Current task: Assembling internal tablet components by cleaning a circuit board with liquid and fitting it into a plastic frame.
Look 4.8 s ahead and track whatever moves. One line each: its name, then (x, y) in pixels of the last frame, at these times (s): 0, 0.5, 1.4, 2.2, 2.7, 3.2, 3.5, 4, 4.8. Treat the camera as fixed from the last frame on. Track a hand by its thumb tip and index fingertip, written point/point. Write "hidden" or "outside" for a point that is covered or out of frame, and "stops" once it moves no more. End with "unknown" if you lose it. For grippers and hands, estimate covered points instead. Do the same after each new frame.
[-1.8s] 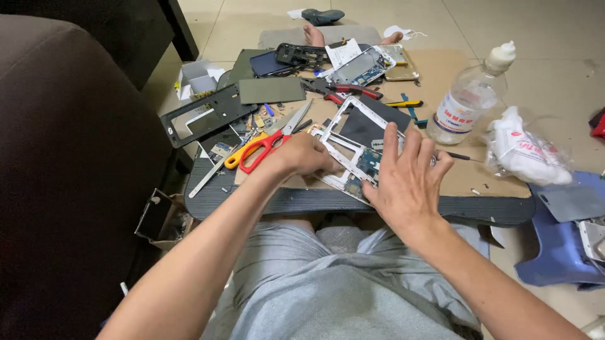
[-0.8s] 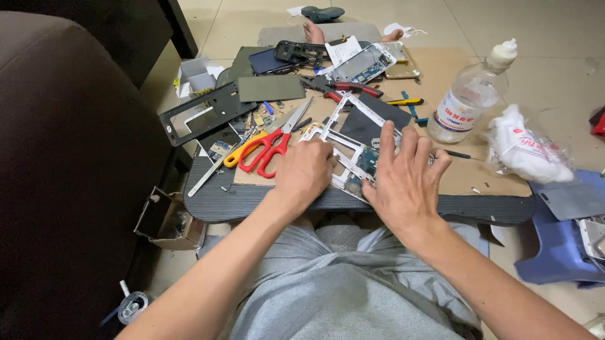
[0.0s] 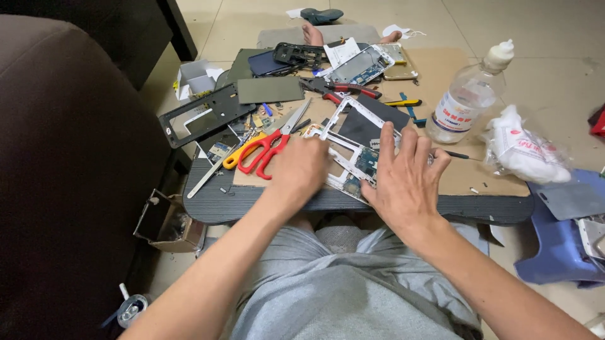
left hand: (324, 158)/(324, 157) (313, 149)/(311, 148) (317, 154)/(319, 153) (329, 157)/(327, 158) (331, 157)/(328, 158) (328, 159)/(324, 162) stops
right hand: (367, 184)/(388, 125) (366, 184)/(387, 125) (368, 184)/(388, 126) (363, 181)/(394, 129) (356, 182)/(398, 135) stops

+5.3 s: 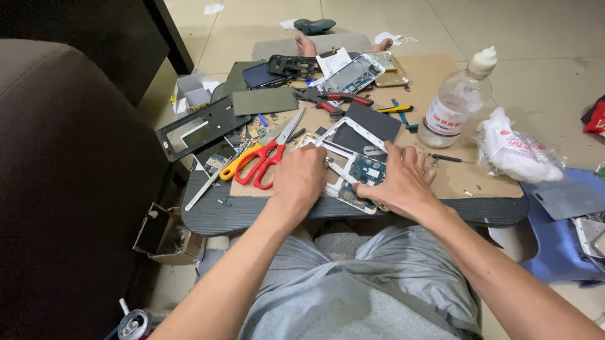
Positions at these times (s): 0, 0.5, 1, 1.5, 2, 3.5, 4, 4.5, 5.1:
white plastic tablet frame: (365, 159) (365, 158) (365, 157) (366, 156) (366, 157) (365, 158) (363, 146) stops
left hand: (320, 163)/(319, 164) (319, 165)/(318, 164) (320, 164)/(318, 165) (320, 160)/(323, 162) (319, 163)/(318, 163) (314, 156)/(316, 156) (310, 150)/(308, 152) (318, 156)/(313, 157) (315, 155)/(314, 155)
right hand: (352, 184)/(389, 144) (352, 183)/(391, 143) (353, 184)/(392, 143) (353, 185)/(391, 143) (355, 183)/(391, 143) (354, 185)/(390, 144) (361, 186)/(382, 130) (360, 186)/(378, 131) (362, 185)/(375, 130)

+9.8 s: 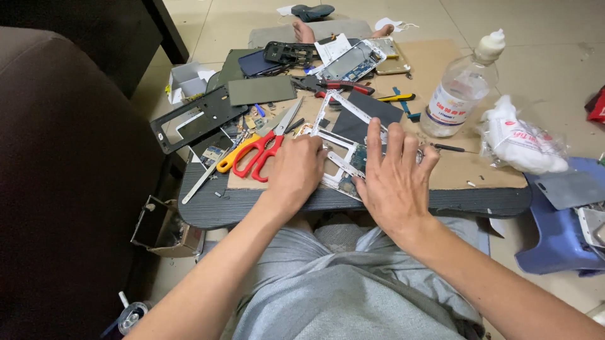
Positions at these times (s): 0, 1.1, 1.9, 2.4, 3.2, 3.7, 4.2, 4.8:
left hand: (323, 152)/(320, 156) (338, 165)/(336, 168) (330, 169)/(328, 171) (331, 169)/(327, 171) (335, 172)/(333, 171) (328, 165)/(325, 166) (335, 172)/(334, 170) (331, 170)/(330, 177)

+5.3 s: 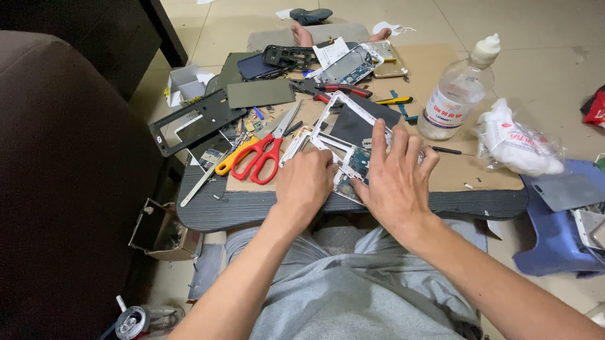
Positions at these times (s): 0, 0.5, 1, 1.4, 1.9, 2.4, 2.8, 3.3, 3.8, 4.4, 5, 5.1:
white plastic tablet frame: (362, 138) (363, 139) (362, 138) (363, 138) (362, 140) (363, 140) (364, 151) (364, 152) (365, 152) (365, 151) (365, 142) (365, 143)
left hand: (332, 168)/(330, 169) (326, 167)/(325, 166) (334, 171)/(331, 173) (334, 170)/(332, 171) (335, 172)/(331, 174) (334, 174)/(331, 178) (341, 173)/(338, 178) (344, 174)/(340, 174) (345, 176)/(341, 177) (335, 169)/(332, 171) stops
right hand: (357, 183)/(379, 123) (358, 182)/(380, 122) (358, 181)/(381, 121) (358, 181)/(381, 120) (358, 182)/(380, 121) (357, 181)/(384, 124) (350, 177)/(360, 151) (357, 171)/(353, 167) (357, 173)/(356, 170) (354, 174)/(383, 137) (356, 181)/(385, 126) (357, 182)/(385, 126)

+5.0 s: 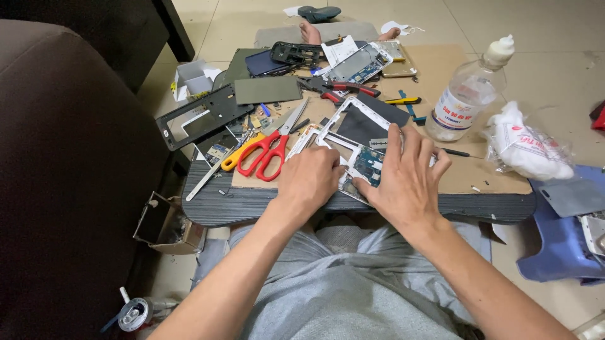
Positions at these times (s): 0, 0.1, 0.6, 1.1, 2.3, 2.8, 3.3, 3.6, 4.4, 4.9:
left hand: (339, 169)/(334, 171) (340, 170)/(334, 171) (329, 161)/(324, 162) (337, 169)/(333, 174) (335, 171)/(329, 175) (330, 170)/(323, 171) (335, 170)/(329, 173) (335, 169)/(331, 171) (331, 170)/(325, 172) (336, 172)/(330, 173)

